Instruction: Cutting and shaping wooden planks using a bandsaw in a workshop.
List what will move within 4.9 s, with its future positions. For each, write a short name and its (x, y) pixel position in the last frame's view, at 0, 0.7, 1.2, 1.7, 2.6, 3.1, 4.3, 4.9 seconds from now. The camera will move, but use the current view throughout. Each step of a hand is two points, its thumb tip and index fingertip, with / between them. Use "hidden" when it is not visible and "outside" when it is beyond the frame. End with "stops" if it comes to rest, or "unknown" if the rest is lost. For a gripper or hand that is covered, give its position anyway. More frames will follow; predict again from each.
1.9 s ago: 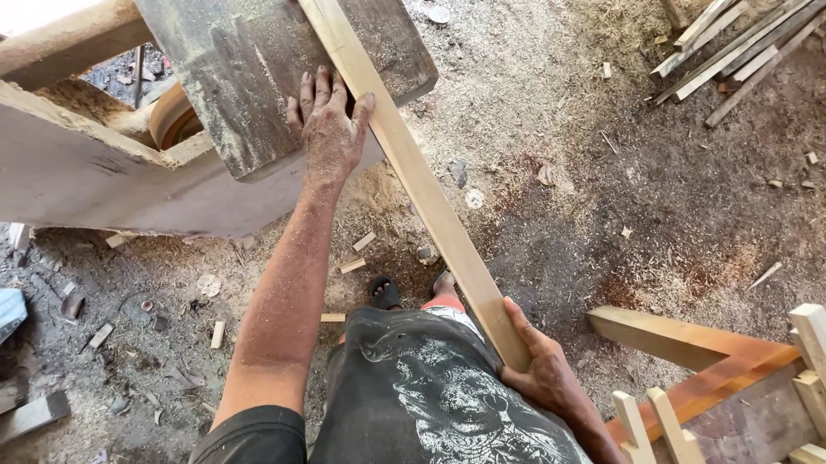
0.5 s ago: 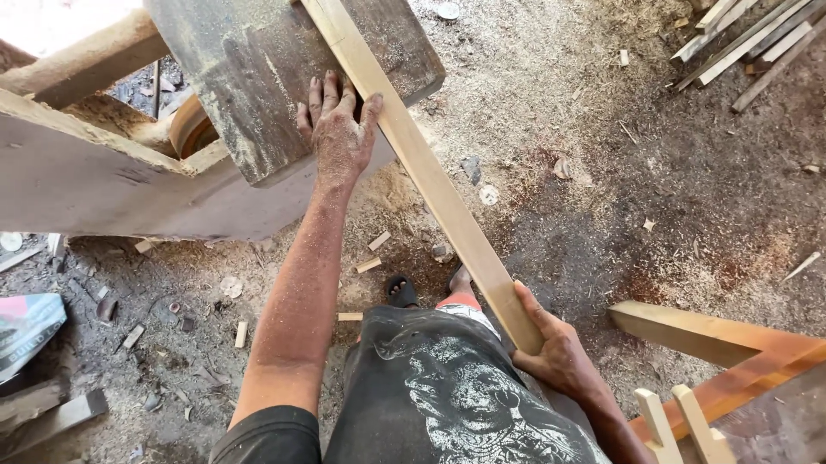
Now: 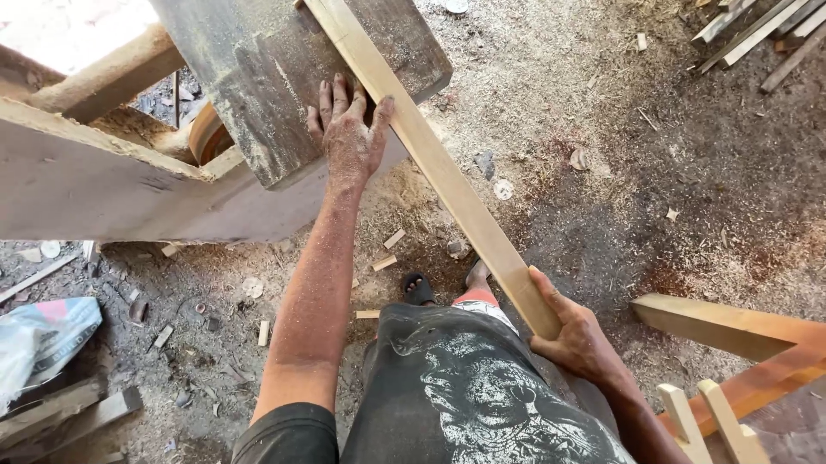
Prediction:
pale wooden plank with a dark bark edge: (449, 183) (453, 178) (451, 182) (449, 189) (443, 179) (440, 188) (446, 180) (485, 224)
left hand: (387, 103)/(357, 89) (383, 102)/(359, 92) (380, 99)/(357, 92) (375, 100)/(358, 94) (375, 99)/(363, 89) (366, 102)/(356, 93) (372, 100)/(362, 97) (416, 175)/(409, 157)
right hand: (532, 341)/(537, 264) (536, 331)/(540, 256) (530, 329)/(533, 257) (517, 330)/(525, 258) (511, 322)/(521, 248) (502, 321)/(510, 245) (503, 304)/(511, 230) (564, 377)/(574, 302)

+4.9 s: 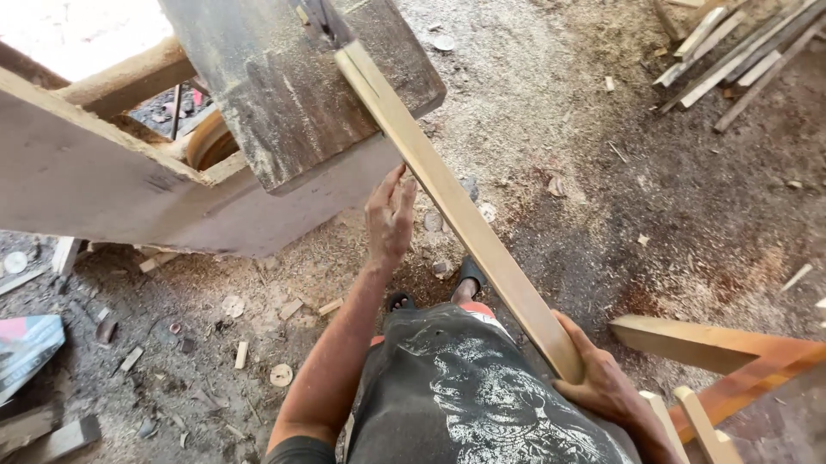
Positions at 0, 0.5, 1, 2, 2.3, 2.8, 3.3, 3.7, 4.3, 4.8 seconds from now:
pale wooden plank with a dark bark edge: (475, 235) (517, 233) (581, 78) outside outside outside outside outside outside outside
left hand: (413, 183)/(405, 168) (450, 158)/(451, 169) (442, 100)/(443, 125) (318, 92)/(278, 69) (314, 87)/(275, 69) (317, 87)/(279, 69) (318, 86)/(278, 71) (320, 83)/(278, 68) (321, 85)/(278, 69) (314, 85)/(274, 69)
right hand: (553, 382)/(560, 309) (601, 333)/(597, 291) (650, 84)/(634, 51) outside outside outside outside outside outside outside

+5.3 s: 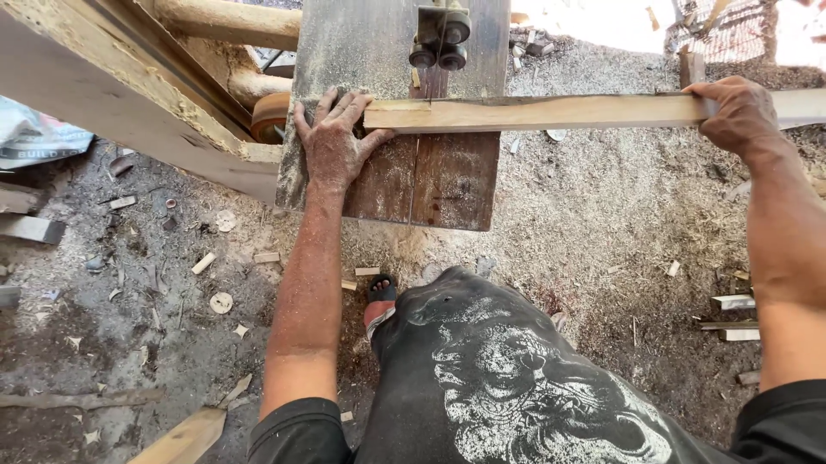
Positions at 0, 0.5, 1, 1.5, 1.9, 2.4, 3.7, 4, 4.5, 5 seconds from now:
pale wooden plank with a dark bark edge: (594, 112) (604, 115) (609, 197) (662, 307) (690, 250) (693, 201) (684, 191) (682, 209) (676, 246) (667, 264)
left hand: (393, 135)/(367, 98) (391, 128)/(366, 91) (378, 205)/(338, 174) (458, 293)/(429, 267) (597, 253)/(568, 209) (583, 185)/(572, 138) (580, 181)/(575, 132) (575, 190)/(571, 143) (561, 209)/(565, 159) (553, 218)/(561, 167)
right hand: (706, 120)/(687, 95) (702, 130)/(684, 101) (701, 198)/(690, 184) (725, 327)/(715, 292) (756, 291)/(766, 246) (744, 239)/(750, 198) (742, 234)/(752, 192) (734, 256)/(748, 213) (712, 292)/(734, 250) (704, 310)/(728, 270)

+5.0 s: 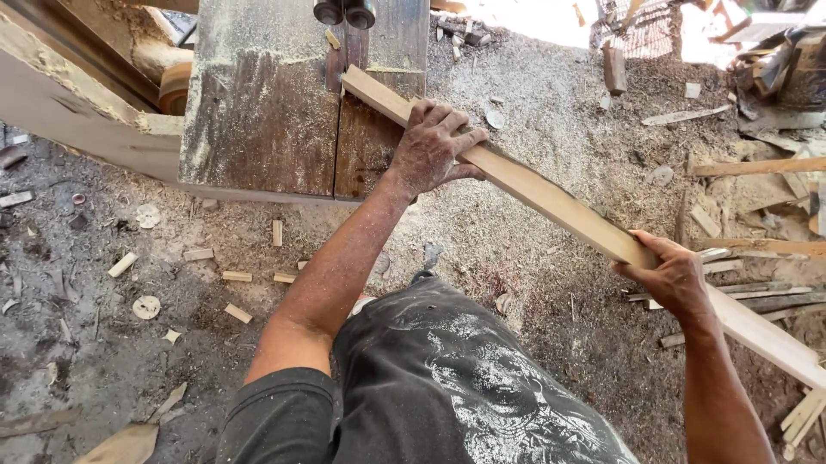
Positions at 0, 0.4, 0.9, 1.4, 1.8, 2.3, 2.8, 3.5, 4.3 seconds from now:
pale wooden plank with a dark bark edge: (583, 224) (576, 240) (559, 258) (546, 258) (536, 266) (518, 271) (563, 273) outside outside
left hand: (479, 184)/(484, 133) (473, 191)/(479, 143) (463, 198)/(473, 148) (454, 196)/(470, 149) (450, 197)/(465, 152) (462, 207)/(473, 162) (515, 274)/(516, 243) outside outside
right hand: (617, 266)/(636, 229) (602, 286)/(625, 251) (584, 308)/(609, 276) (573, 314)/(602, 283) (561, 325)/(590, 294) (542, 340)/(560, 308) (598, 289)/(592, 264) (473, 352)/(452, 336) outside

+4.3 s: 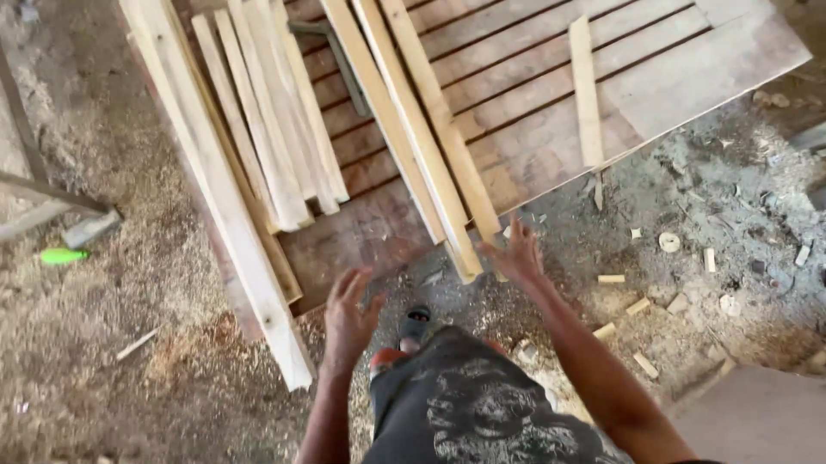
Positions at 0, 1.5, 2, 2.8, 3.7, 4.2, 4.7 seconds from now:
pale wooden plank with a dark knot: (222, 200) (222, 200) (222, 200) (252, 219) (331, 170) (384, 268) (632, 252)
metal try square: (342, 62) (342, 62) (342, 68) (404, 138) (404, 138) (404, 138) hidden
left hand: (384, 296)/(368, 270) (423, 150)/(411, 152) (375, 121)/(364, 117) (279, 297)/(236, 293) (399, 292)/(387, 265) (413, 191)/(431, 204) (753, 347)/(750, 353)
right hand: (474, 249)/(513, 218) (548, 265)/(580, 255) unknown

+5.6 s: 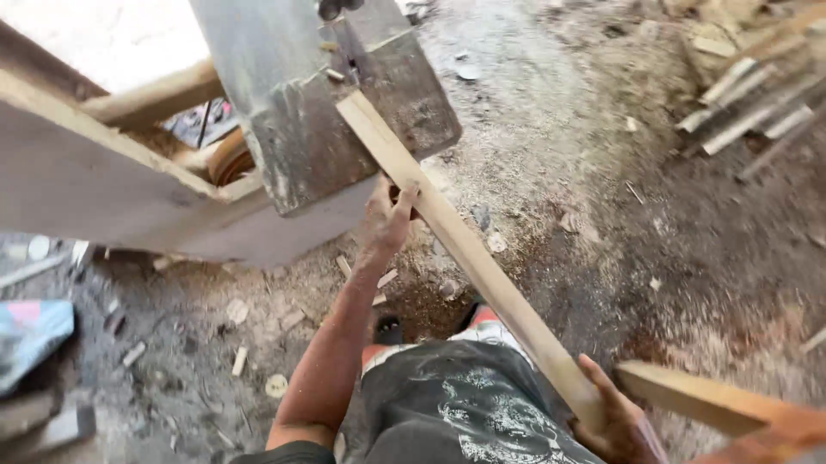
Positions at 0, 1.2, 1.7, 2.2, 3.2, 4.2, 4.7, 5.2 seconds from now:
pale wooden plank with a dark knot: (480, 268) (443, 257) (445, 249) (445, 248) (445, 247) (442, 242) (440, 241) (437, 237)
left hand: (410, 182)/(396, 172) (392, 155)/(365, 129) (391, 152)/(364, 128) (391, 152)/(367, 130) (389, 152)/(363, 130) (392, 148)/(364, 126) (389, 146)/(360, 124) (391, 154)/(364, 127)
right hand: (578, 411)/(586, 353) (507, 417)/(519, 353) (510, 410)/(519, 349) (519, 407)/(525, 344) (516, 405)/(525, 343) (522, 397)/(528, 333) (515, 393)/(526, 332) (504, 390)/(519, 332)

